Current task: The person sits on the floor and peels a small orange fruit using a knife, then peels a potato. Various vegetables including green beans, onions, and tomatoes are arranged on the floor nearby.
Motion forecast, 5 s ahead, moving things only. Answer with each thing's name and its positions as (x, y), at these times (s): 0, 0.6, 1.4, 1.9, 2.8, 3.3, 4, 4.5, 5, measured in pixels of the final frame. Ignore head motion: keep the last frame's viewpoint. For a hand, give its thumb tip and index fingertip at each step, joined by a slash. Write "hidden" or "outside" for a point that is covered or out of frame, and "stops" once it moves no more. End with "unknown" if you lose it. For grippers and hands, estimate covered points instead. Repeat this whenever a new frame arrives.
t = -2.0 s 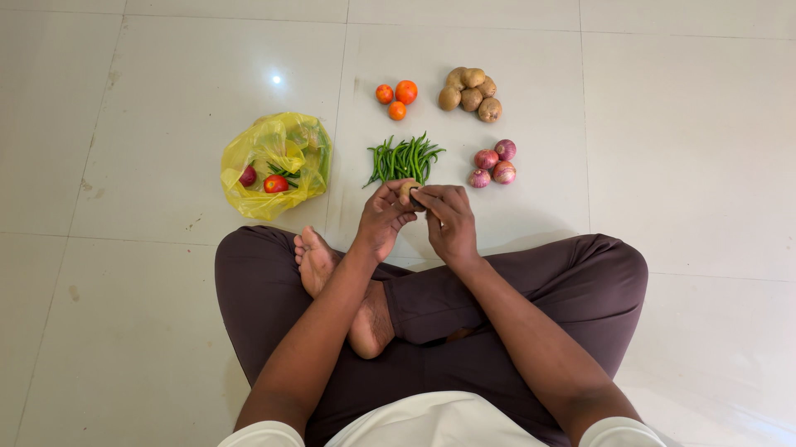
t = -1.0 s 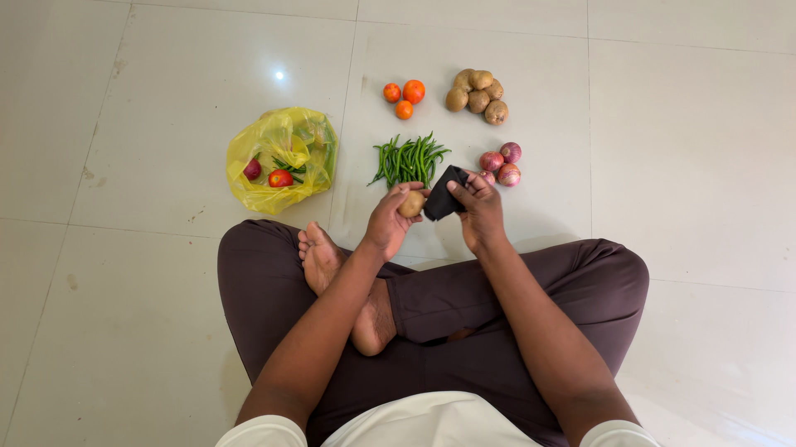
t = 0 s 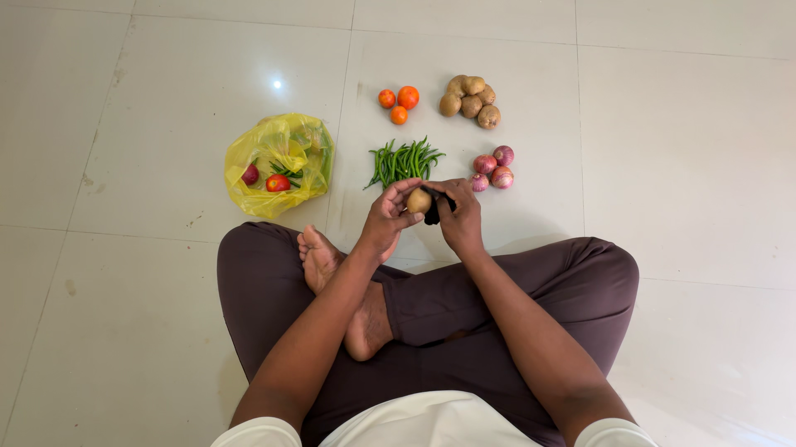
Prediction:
small brown potato: (418, 201) (419, 206) (412, 199) (410, 203) (419, 204) (417, 206) (410, 202) (405, 197) (401, 193)
left hand: (423, 216)/(418, 182) (423, 221)/(418, 190) (415, 211)/(408, 188) (413, 207)/(414, 190) (416, 207)/(412, 196) (416, 209)/(408, 193) (415, 210)/(408, 192) (403, 198)/(404, 185) (404, 195)/(403, 182)
right hand: (441, 199)/(429, 183) (441, 202)/(427, 185) (434, 206)/(422, 190) (435, 208)/(421, 191) (440, 203)/(428, 186) (436, 204)/(422, 186) (434, 209)/(420, 191) (439, 202)/(471, 145) (456, 206)/(446, 199)

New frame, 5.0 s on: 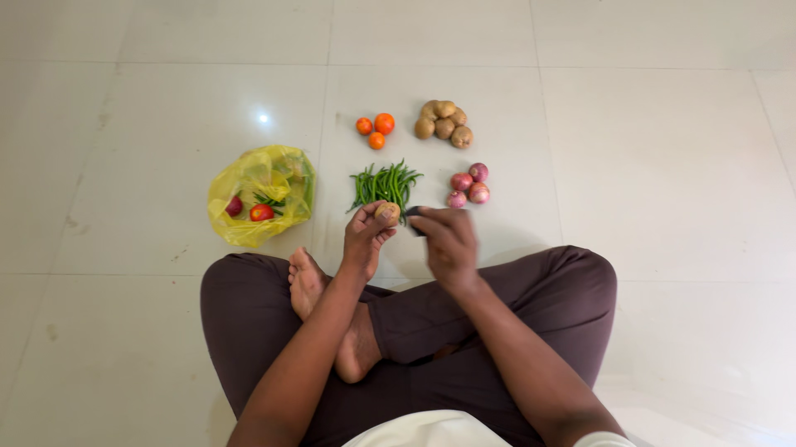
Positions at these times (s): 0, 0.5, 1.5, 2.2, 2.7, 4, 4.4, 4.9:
small brown potato: (387, 214) (403, 223) (395, 217) (412, 220) (405, 221) (405, 215) (407, 222) (404, 213)
black cloth: (415, 220) (418, 224) (485, 184) (426, 224) (416, 221) (432, 219) (426, 223) (411, 222)
left hand: (390, 215)/(388, 202) (404, 232)/(403, 208) (393, 218)/(395, 206) (409, 232)/(410, 206) (408, 230)/(406, 206) (398, 223)/(395, 201) (403, 226)/(405, 206) (404, 226)/(401, 204)
right hand: (437, 224)/(426, 217) (424, 219)/(412, 209) (481, 182)/(485, 162) (434, 217)/(418, 202) (425, 222)/(409, 208) (435, 218)/(425, 201) (429, 220)/(417, 205) (422, 228)/(405, 213)

